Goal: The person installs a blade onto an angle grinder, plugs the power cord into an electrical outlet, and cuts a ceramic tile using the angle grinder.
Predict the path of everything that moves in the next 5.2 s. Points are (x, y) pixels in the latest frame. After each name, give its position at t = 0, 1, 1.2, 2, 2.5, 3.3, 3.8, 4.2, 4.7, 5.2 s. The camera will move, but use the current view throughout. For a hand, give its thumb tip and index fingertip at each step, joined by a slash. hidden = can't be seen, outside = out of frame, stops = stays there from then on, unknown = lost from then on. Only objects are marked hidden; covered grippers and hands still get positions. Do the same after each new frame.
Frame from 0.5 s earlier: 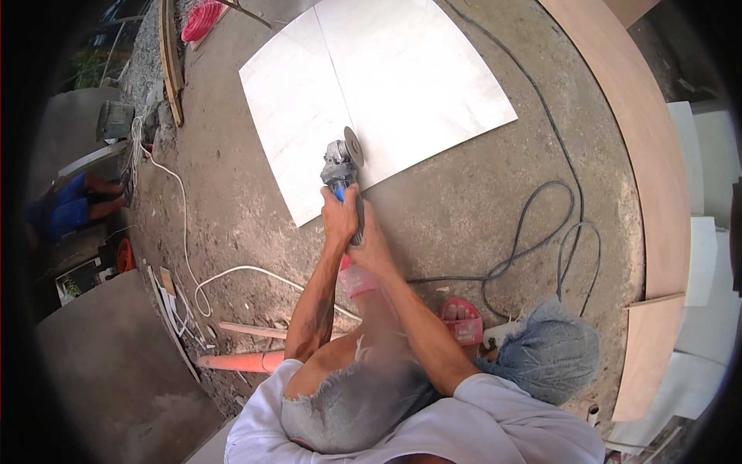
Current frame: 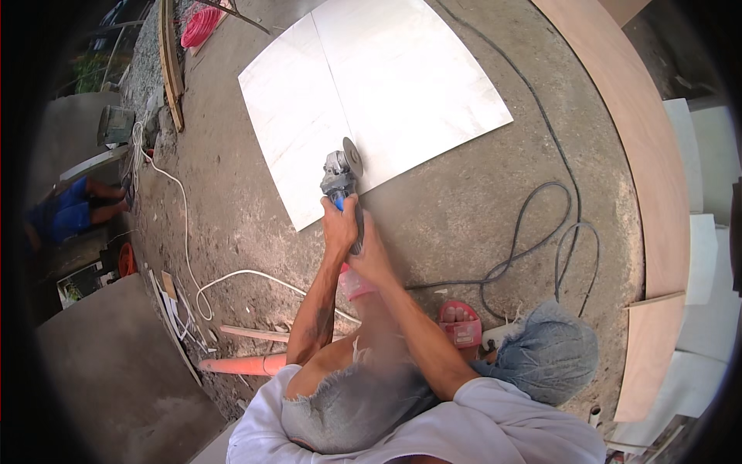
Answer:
blue and gray angle grinder: (342, 189) (344, 197) (343, 198) (345, 204) (346, 208) (347, 211) (350, 218) (351, 222) stops
left hand: (353, 193)/(335, 201) (355, 202)/(338, 207) (356, 204)/(339, 209) (356, 210)/(342, 215) (358, 214)/(340, 218) (359, 218)/(344, 222) (361, 225)/(343, 228) (362, 228)/(345, 231) stops
right hand: (339, 249)/(365, 206) (341, 257)/(368, 215) (341, 259)/(369, 217) (343, 265)/(370, 224) unknown

